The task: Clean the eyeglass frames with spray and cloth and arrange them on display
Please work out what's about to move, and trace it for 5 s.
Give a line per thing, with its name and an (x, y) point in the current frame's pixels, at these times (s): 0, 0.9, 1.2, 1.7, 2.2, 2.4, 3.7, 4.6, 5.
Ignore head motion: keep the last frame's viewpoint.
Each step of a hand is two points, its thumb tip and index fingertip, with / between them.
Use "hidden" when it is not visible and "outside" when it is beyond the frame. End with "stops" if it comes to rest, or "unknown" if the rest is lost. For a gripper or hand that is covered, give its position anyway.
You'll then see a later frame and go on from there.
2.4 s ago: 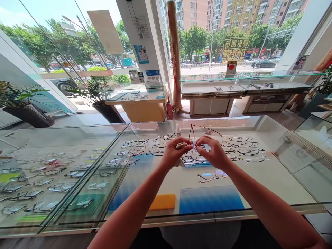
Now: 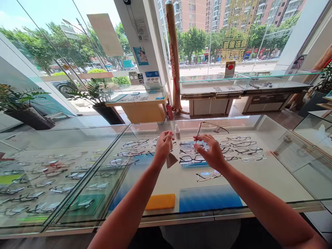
red thin-rimmed eyeglasses: (204, 133) (207, 128) (208, 130) (203, 134) (196, 138) (193, 141) (204, 132) stops
beige cleaning cloth: (171, 158) (159, 150) (159, 150) (159, 150) (159, 150) (159, 150) (159, 150) (159, 150) (163, 159)
small white spray bottle: (177, 132) (178, 129) (178, 133) (182, 138) (179, 141) (178, 142) (141, 136) (145, 141) (146, 138)
left hand: (172, 130)/(172, 133) (180, 131)/(178, 124) (177, 137)/(167, 123) (184, 140)/(186, 135) (178, 135)/(183, 142) (184, 138)/(182, 143) (148, 134)/(146, 133) (145, 131)/(143, 131) (167, 146)/(162, 150)
right hand: (195, 144)/(193, 140) (200, 135)/(196, 133) (202, 134)/(197, 136) (199, 139)/(194, 142) (194, 145)/(188, 147) (191, 150)/(186, 154) (204, 134)/(198, 133) stops

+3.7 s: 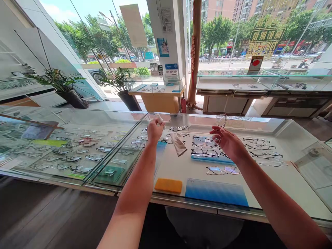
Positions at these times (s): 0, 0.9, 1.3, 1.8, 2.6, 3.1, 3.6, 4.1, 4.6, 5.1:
red thin-rimmed eyeglasses: (220, 128) (221, 127) (221, 126) (223, 125) (218, 129) (218, 129) (215, 130) (214, 129) (212, 132) (214, 134)
beige cleaning cloth: (178, 144) (178, 144) (180, 146) (190, 127) (214, 145) (212, 149) (210, 151) (210, 147) (210, 153) (214, 147)
small white spray bottle: (160, 122) (164, 127) (166, 124) stops
left hand: (164, 123)/(161, 122) (162, 119)/(159, 119) (180, 137)/(174, 140) (178, 123)/(179, 125) (202, 131)/(201, 139) (208, 137)/(209, 140) (210, 143)/(211, 145) (216, 148)/(212, 147) (208, 138)/(204, 150) (214, 150)/(212, 146)
right hand: (220, 129)/(213, 128) (221, 128)/(213, 127) (221, 128)/(214, 127) (221, 128)/(214, 126) (216, 132)/(210, 129) (217, 133)/(210, 130) (211, 138)/(203, 136) (212, 136)/(204, 133) (211, 138)/(200, 135) (215, 134)/(210, 133)

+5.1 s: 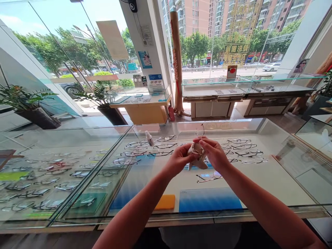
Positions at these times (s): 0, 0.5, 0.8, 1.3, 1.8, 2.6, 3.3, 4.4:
red thin-rimmed eyeglasses: (200, 141) (199, 140) (200, 139) (192, 144) (191, 145) (189, 147) (188, 148) (191, 141)
beige cleaning cloth: (197, 156) (191, 164) (187, 160) (184, 158) (183, 158) (181, 157) (180, 157) (186, 152)
left hand: (200, 157)/(200, 154) (195, 146)/(198, 152) (188, 141)/(189, 148) (185, 139)/(181, 144) (184, 139)/(180, 145) (185, 139)/(178, 139) (181, 136)/(179, 141) (191, 146)/(192, 148)
right hand: (200, 141)/(195, 141) (197, 145)/(192, 145) (202, 141)/(197, 142) (194, 149)/(189, 152) (194, 150)/(188, 154) (191, 154)/(186, 159) (189, 156)/(185, 163) (193, 150)/(190, 155)

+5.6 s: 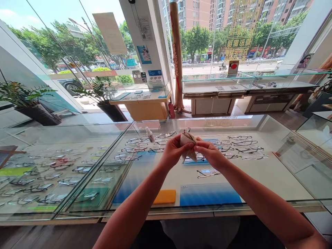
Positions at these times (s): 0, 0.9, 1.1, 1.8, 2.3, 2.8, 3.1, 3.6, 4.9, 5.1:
red thin-rimmed eyeglasses: (189, 138) (190, 138) (190, 139) (196, 138) (198, 142) (198, 143) (196, 140) (192, 143) (204, 101) (192, 90)
beige cleaning cloth: (188, 146) (189, 150) (189, 152) (176, 145) (183, 144) (172, 137) (178, 141) (177, 144) (157, 119) (143, 117)
left hand: (194, 145)/(192, 142) (186, 141)/(188, 143) (193, 148)/(192, 140) (170, 126)/(173, 131) (176, 129)/(181, 125) (161, 124)/(169, 120) (191, 143)/(183, 128) (196, 148)/(188, 132) (195, 110)/(170, 88) (180, 101)/(142, 78)
right hand: (194, 147)/(192, 154) (196, 146)/(194, 154) (195, 146)/(193, 154) (199, 143)/(196, 149) (190, 150)/(189, 153) (192, 149)/(191, 154) (204, 141)/(202, 148) (201, 145)/(200, 153) (241, 92)/(235, 90) (229, 112)/(249, 76)

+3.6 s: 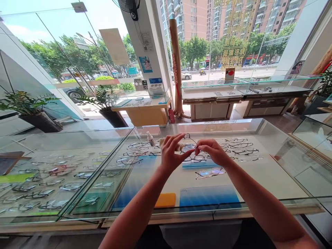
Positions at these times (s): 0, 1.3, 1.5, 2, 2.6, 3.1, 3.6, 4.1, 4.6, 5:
red thin-rimmed eyeglasses: (190, 145) (197, 108) (186, 99) (182, 100) (189, 98) stops
beige cleaning cloth: (176, 147) (158, 123) (147, 121) (144, 122) (155, 117) (157, 117) (163, 117) (161, 121) (161, 121) (158, 119)
left hand: (194, 150)/(186, 135) (190, 115)/(169, 98) (177, 107)/(146, 91) (176, 109)/(143, 90) (179, 105)/(158, 91) (181, 105)/(161, 90) (181, 107)/(166, 94) (181, 106)/(156, 95) (182, 107)/(155, 94) (182, 107)/(155, 92)
right hand: (199, 148)/(197, 155) (225, 100)/(221, 98) (215, 116)/(228, 89) (203, 113)/(216, 92) (208, 111)/(222, 89) (205, 114)/(221, 91) (205, 114)/(223, 91) (206, 111)/(217, 91) (214, 107)/(216, 93) (220, 101)/(217, 95)

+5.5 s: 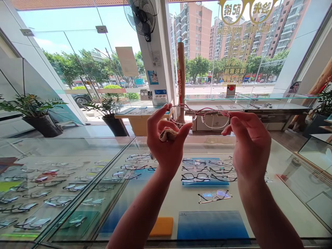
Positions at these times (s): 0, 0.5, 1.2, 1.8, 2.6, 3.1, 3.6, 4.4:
red thin-rimmed eyeglasses: (199, 118) (199, 118) (199, 118) (198, 119) (198, 120) (198, 128) (200, 126) (165, 167)
beige cleaning cloth: (168, 135) (167, 134) (170, 134) (164, 135) (195, 160) (195, 164) (152, 139) (125, 170)
left hand: (192, 124)/(169, 107) (191, 123)/(171, 105) (191, 123)/(171, 105) (193, 125)/(170, 110) (195, 120)/(198, 126) (199, 124)/(197, 134) (146, 104)/(153, 111) (157, 155)/(150, 163)
right hand: (232, 119)/(227, 117) (230, 119)/(225, 119) (231, 119)/(226, 118) (231, 120)/(225, 115) (206, 130)/(203, 126) (204, 134)/(200, 134) (204, 138)/(203, 139) (166, 181)/(166, 185)

